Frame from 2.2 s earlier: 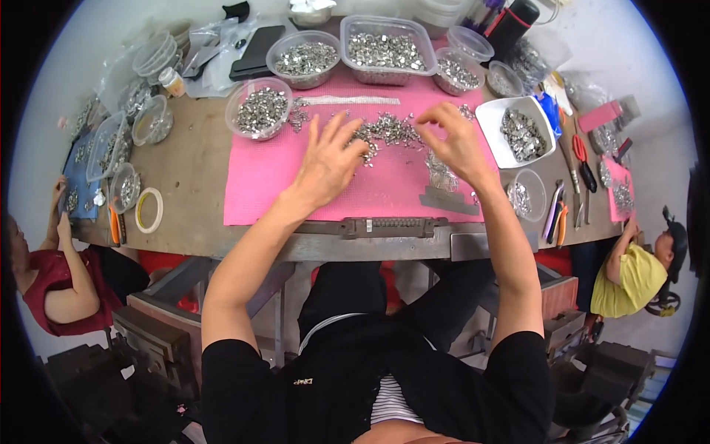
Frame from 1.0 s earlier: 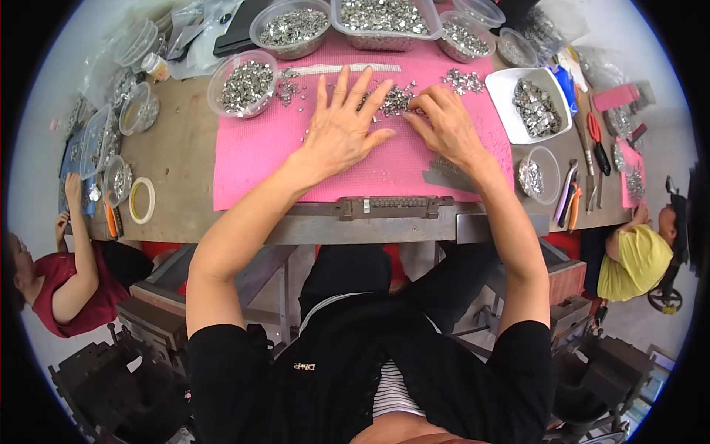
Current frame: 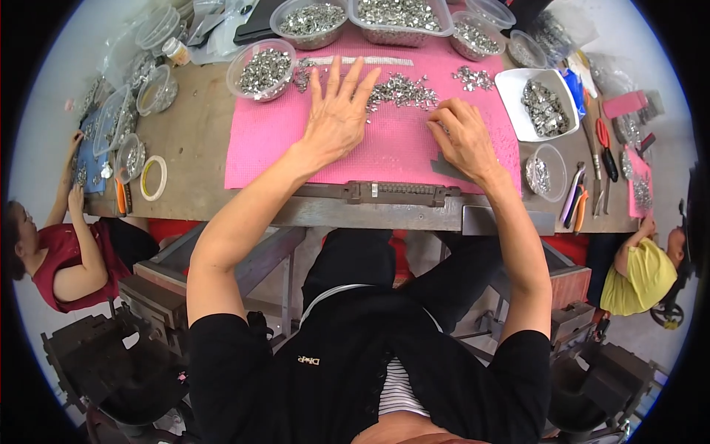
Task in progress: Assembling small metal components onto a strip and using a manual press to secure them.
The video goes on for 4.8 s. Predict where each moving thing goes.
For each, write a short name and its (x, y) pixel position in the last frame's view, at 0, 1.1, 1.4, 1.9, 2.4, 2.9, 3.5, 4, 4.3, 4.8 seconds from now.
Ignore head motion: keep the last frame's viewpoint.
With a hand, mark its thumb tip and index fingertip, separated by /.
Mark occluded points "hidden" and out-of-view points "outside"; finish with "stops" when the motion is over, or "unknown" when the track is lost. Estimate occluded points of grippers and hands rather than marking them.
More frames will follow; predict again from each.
handful of small silver metal pieces: hidden hidden hidden hidden hidden (410, 8) (409, 109) (403, 131) stops
left hand: (367, 104)/(378, 69) (366, 110)/(371, 72) (344, 129)/(361, 87) (353, 122)/(367, 85) (394, 26)/(391, 24) outside (380, 68)/(404, 79) (383, 74)/(405, 82) (369, 79)/(393, 81) (368, 135)/(368, 126)
right hand: (431, 124)/(435, 118) (445, 106)/(451, 101) (448, 75)/(454, 70) (399, 16)/(406, 11) (394, 8)/(396, 16) outside (433, 75)/(411, 80) (429, 84)/(402, 94) (435, 93)/(402, 100) (425, 116)/(410, 115)

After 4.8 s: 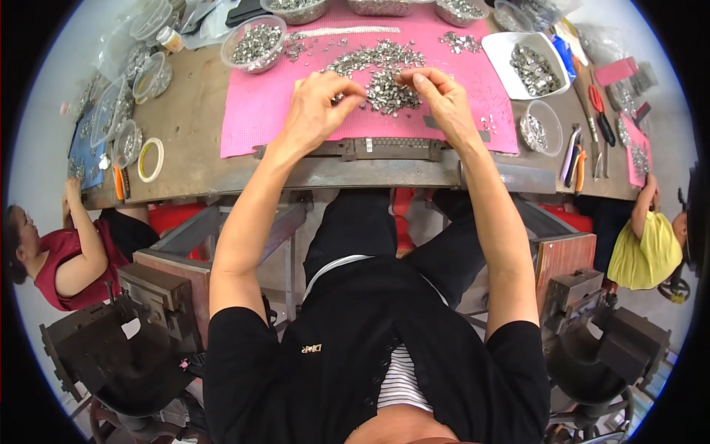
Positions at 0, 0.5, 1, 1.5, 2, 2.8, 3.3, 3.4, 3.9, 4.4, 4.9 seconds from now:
left hand: (359, 96)/(360, 88) (358, 110)/(358, 104) (364, 111)/(360, 106) (368, 112)/(365, 106) (374, 144)/(373, 135) (372, 133)/(371, 126) (354, 108)/(354, 102) (349, 107)/(348, 101) (353, 109)/(356, 102) (388, 142)/(387, 134) (386, 144)/(386, 133)
right hand: (414, 74)/(400, 75) (401, 116)/(402, 111) (399, 117)/(400, 111) (395, 117)/(397, 113) (393, 140)/(393, 133) (421, 125)/(418, 115) (408, 115)/(414, 112) (409, 113)/(414, 111) (408, 119)/(412, 116) (408, 136)/(409, 134) (410, 133)/(410, 128)

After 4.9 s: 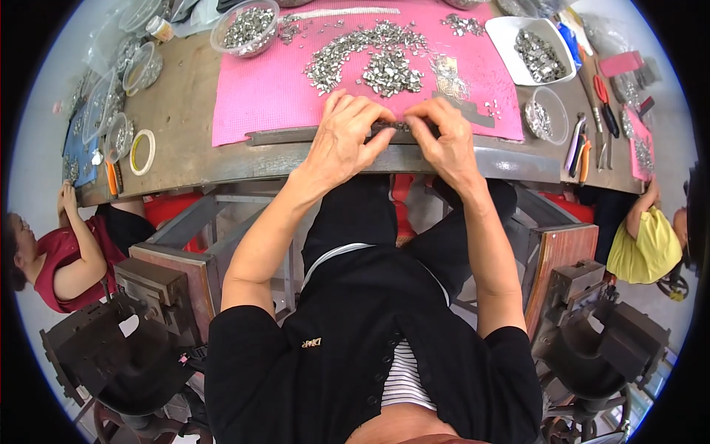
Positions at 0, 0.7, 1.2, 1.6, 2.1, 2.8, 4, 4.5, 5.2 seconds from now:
left hand: (387, 130)/(387, 118) (365, 104)/(367, 93) (376, 105)/(367, 97) (365, 99)/(361, 96) (359, 99)/(356, 93) (351, 81)/(355, 73) (403, 130)/(403, 120) (398, 128)/(398, 122) (387, 123)/(386, 113)
right hand: (412, 118)/(411, 113) (430, 102)/(427, 93) (414, 101)/(418, 95) (413, 105)/(417, 100) (414, 104)/(418, 99) (415, 102)/(418, 98) (423, 132)/(426, 126) (436, 100)/(434, 92) (420, 101)/(425, 95)

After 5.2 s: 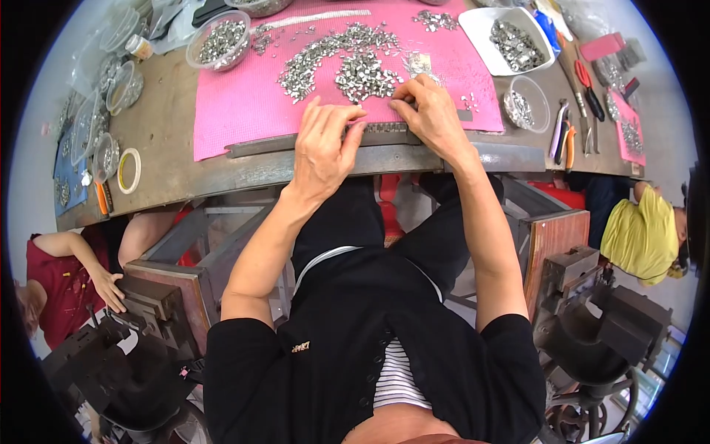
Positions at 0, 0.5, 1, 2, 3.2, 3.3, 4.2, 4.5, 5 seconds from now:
left hand: (362, 126)/(360, 116) (310, 130)/(310, 121) (252, 158)/(240, 138) (386, 150)/(387, 134) (382, 41)/(380, 39) (372, 53)/(372, 52) (353, 110)/(353, 106) (353, 112)/(352, 109) (383, 125)/(379, 120)
right hand: (395, 102)/(400, 95) (403, 129)/(405, 123) (408, 123)/(408, 115) (425, 126)/(426, 127) (422, 27)/(426, 25) (428, 31)/(429, 29) (406, 138)/(408, 133) (412, 69)/(411, 64) (397, 50)/(403, 47)

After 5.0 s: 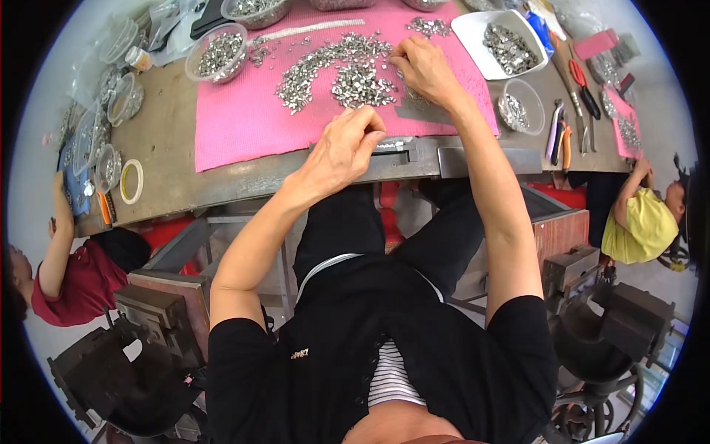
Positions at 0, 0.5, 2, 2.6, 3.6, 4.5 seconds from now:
long hinged metal assembly jig: (372, 148) (372, 148) (357, 148) (359, 150) (371, 148) (370, 147)
left hand: (379, 134)/(375, 129) (386, 142)/(385, 137) (382, 59)/(378, 56) (381, 56)/(378, 51) (374, 144)/(373, 138) (380, 150)/(376, 140)
right hand: (393, 58)/(398, 55) (419, 127)/(421, 127) (401, 148)/(398, 139) (422, 101)/(419, 93) (408, 137)/(410, 135) (401, 141)/(403, 139)

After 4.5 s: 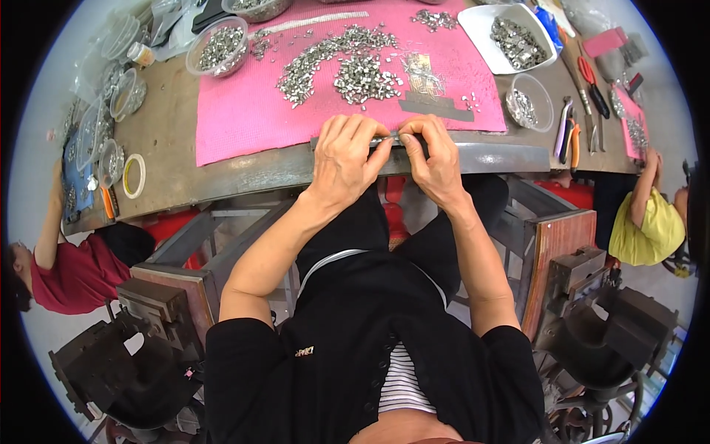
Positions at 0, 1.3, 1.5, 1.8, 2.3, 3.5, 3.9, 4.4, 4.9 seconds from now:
left hand: (384, 144)/(380, 133) (402, 87)/(404, 81) (373, 101)/(377, 91) (375, 131)/(374, 124) (381, 134)/(381, 129) (372, 148)/(373, 128) (375, 147)/(374, 126) (376, 147)/(375, 120) (381, 150)/(378, 124)
right hand: (407, 135)/(408, 133) (410, 142)/(411, 127) (404, 141)/(409, 126) (402, 140)/(406, 126) (419, 135)/(419, 127) (429, 98)/(435, 94) (417, 118)/(417, 113) (402, 135)/(402, 131) (402, 142)/(402, 134)

